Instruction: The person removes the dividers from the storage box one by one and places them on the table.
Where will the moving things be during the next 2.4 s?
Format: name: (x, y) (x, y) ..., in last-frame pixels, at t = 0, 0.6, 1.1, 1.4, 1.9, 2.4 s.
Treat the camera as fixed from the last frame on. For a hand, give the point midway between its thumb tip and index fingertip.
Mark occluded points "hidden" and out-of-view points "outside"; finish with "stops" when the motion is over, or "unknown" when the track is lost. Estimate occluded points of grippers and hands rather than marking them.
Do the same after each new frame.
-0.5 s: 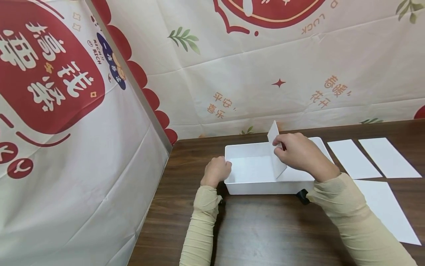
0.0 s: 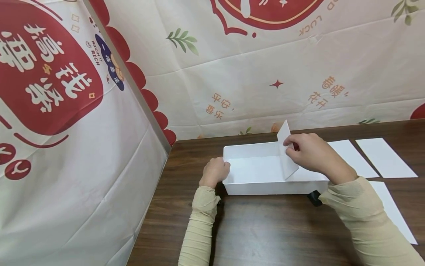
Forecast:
white plastic divider: (287, 151) (301, 149) (314, 149) (323, 151) (345, 153) (371, 160)
right hand: (293, 147) (307, 146) (321, 147) (331, 148) (354, 149) (378, 157)

